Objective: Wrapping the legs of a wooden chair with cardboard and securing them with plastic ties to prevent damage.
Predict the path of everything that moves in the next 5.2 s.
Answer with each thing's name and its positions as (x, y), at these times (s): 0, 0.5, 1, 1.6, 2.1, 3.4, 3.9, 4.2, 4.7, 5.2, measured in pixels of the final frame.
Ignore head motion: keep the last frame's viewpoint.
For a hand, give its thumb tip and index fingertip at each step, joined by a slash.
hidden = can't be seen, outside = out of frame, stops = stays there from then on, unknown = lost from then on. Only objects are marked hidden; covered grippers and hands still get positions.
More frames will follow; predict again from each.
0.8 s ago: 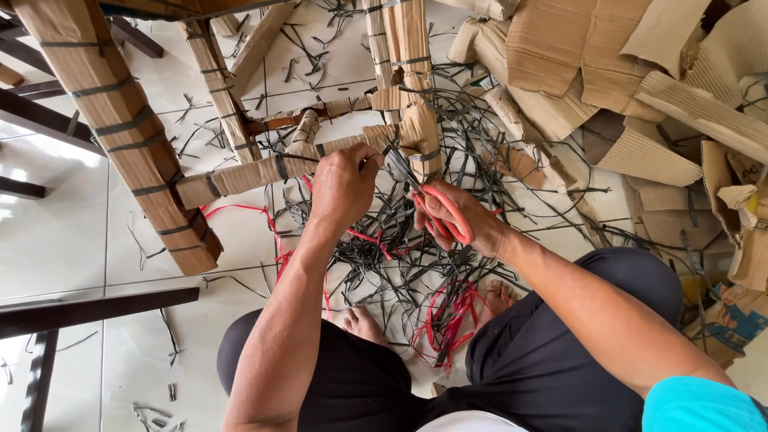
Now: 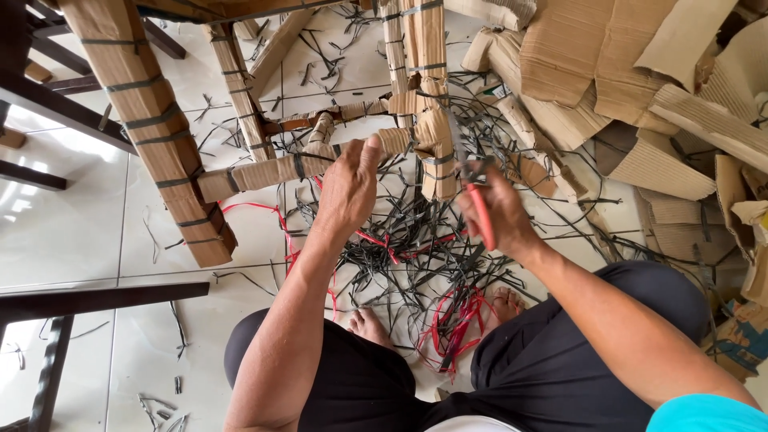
red-handled scissors: (472, 190) (528, 261) (550, 279) hidden hidden hidden hidden hidden hidden hidden
black plastic tie strip: (406, 143) (410, 137) (455, 153) (457, 157) (455, 125) (465, 43) (453, 19) (446, 5) outside outside
left hand: (380, 141)/(383, 160) (397, 153)/(401, 134) (453, 165)/(456, 163) (447, 135)/(447, 136) (384, 92)/(384, 100) outside outside outside outside/(406, 20) outside
right hand: (459, 192)/(458, 175) (535, 272)/(539, 249) (543, 261)/(548, 250) (471, 179)/(457, 189) (526, 154)/(510, 166) (466, 48)/(443, 50) (451, 64)/(434, 52) (444, 70)/(431, 59) (452, 10)/(438, 6) (437, 5)/(421, 11)

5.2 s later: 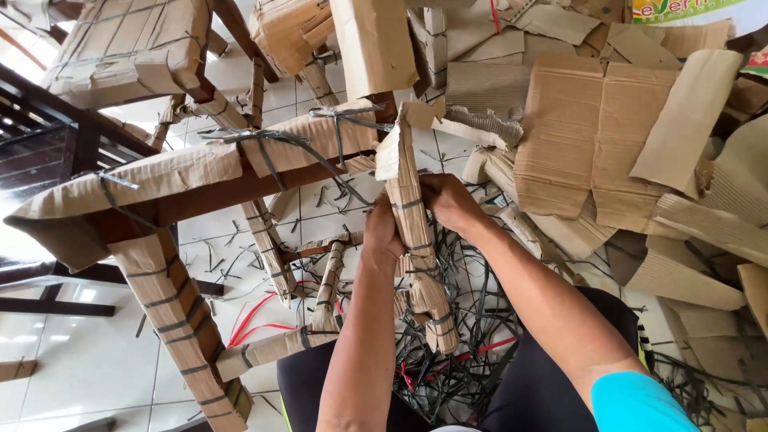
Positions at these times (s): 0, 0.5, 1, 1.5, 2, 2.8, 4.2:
black plastic tie strip: (414, 182) (411, 198) (427, 166) (431, 175) (412, 185) (404, 179) (403, 174)
left hand: (398, 181)/(412, 179) (370, 188)/(379, 187) (414, 169)/(420, 166) (427, 174)/(431, 170) (417, 170)/(422, 171) (386, 181)/(391, 165) (374, 181)/(375, 191)
right hand: (420, 186)/(407, 187) (424, 170)/(428, 182) (441, 162)/(438, 150) (436, 158)/(438, 151) (433, 173)/(435, 187) (429, 184)/(411, 165) (436, 159)/(434, 172)

